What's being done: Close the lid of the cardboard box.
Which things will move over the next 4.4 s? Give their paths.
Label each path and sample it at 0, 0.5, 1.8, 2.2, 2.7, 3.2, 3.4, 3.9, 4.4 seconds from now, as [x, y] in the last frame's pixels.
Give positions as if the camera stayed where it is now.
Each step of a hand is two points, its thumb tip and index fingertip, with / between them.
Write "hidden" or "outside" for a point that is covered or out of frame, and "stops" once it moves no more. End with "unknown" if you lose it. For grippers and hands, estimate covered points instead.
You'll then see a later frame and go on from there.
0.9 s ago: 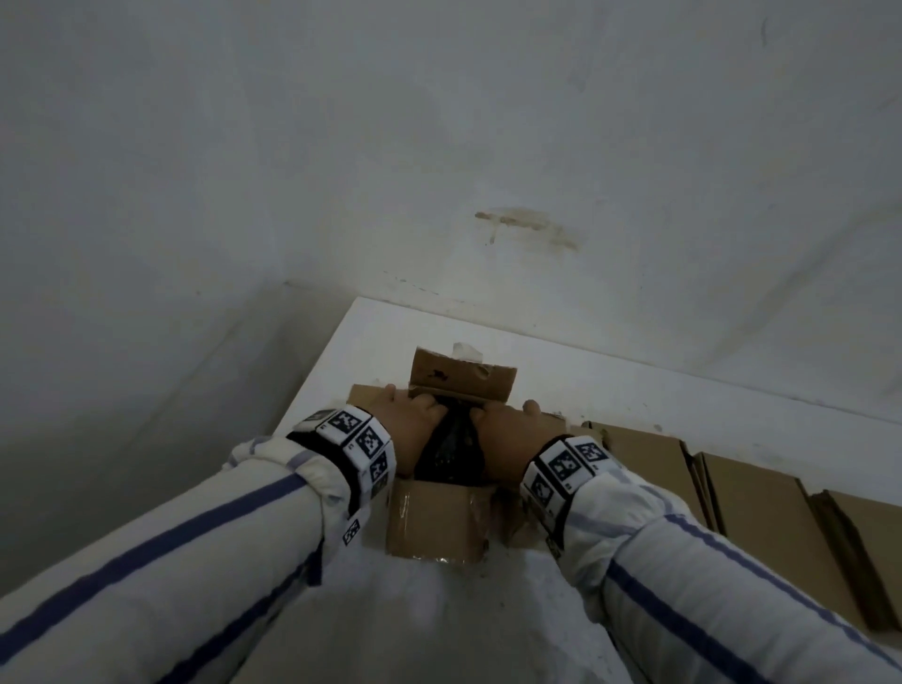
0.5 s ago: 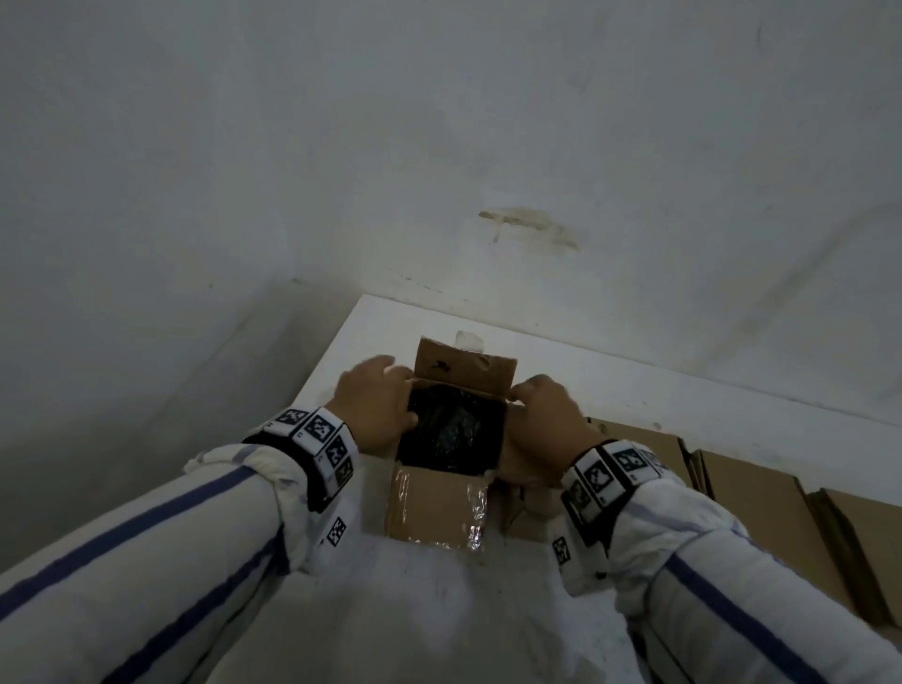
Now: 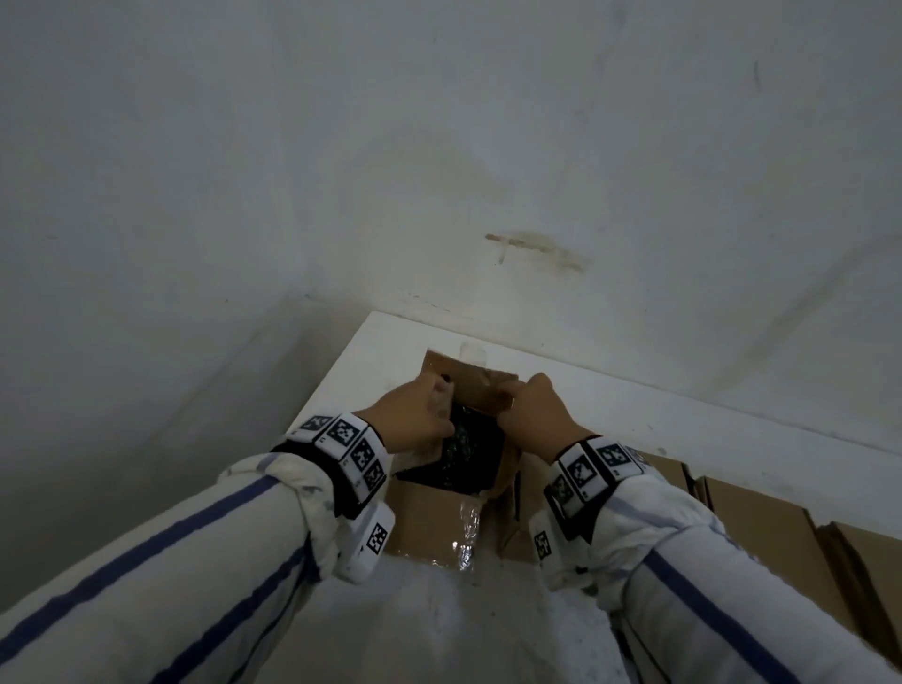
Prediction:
small cardboard box: [454, 460] [450, 463] [445, 459] [445, 456] [450, 450] [439, 462] stops
left hand: [450, 425]/[449, 391] [437, 461]/[458, 435] [367, 464]/[407, 457] [430, 451]/[419, 448] [433, 446]/[417, 421] [419, 442]/[409, 418] [404, 440]/[423, 407] [399, 436]/[424, 411] [394, 438]/[423, 413]
right hand: [508, 414]/[494, 400] [471, 451]/[466, 444] [422, 549]/[403, 497] [453, 443]/[446, 447] [460, 375]/[473, 350] [453, 443]/[460, 457] [449, 445]/[460, 459] [433, 441]/[453, 414] [454, 434]/[448, 413]

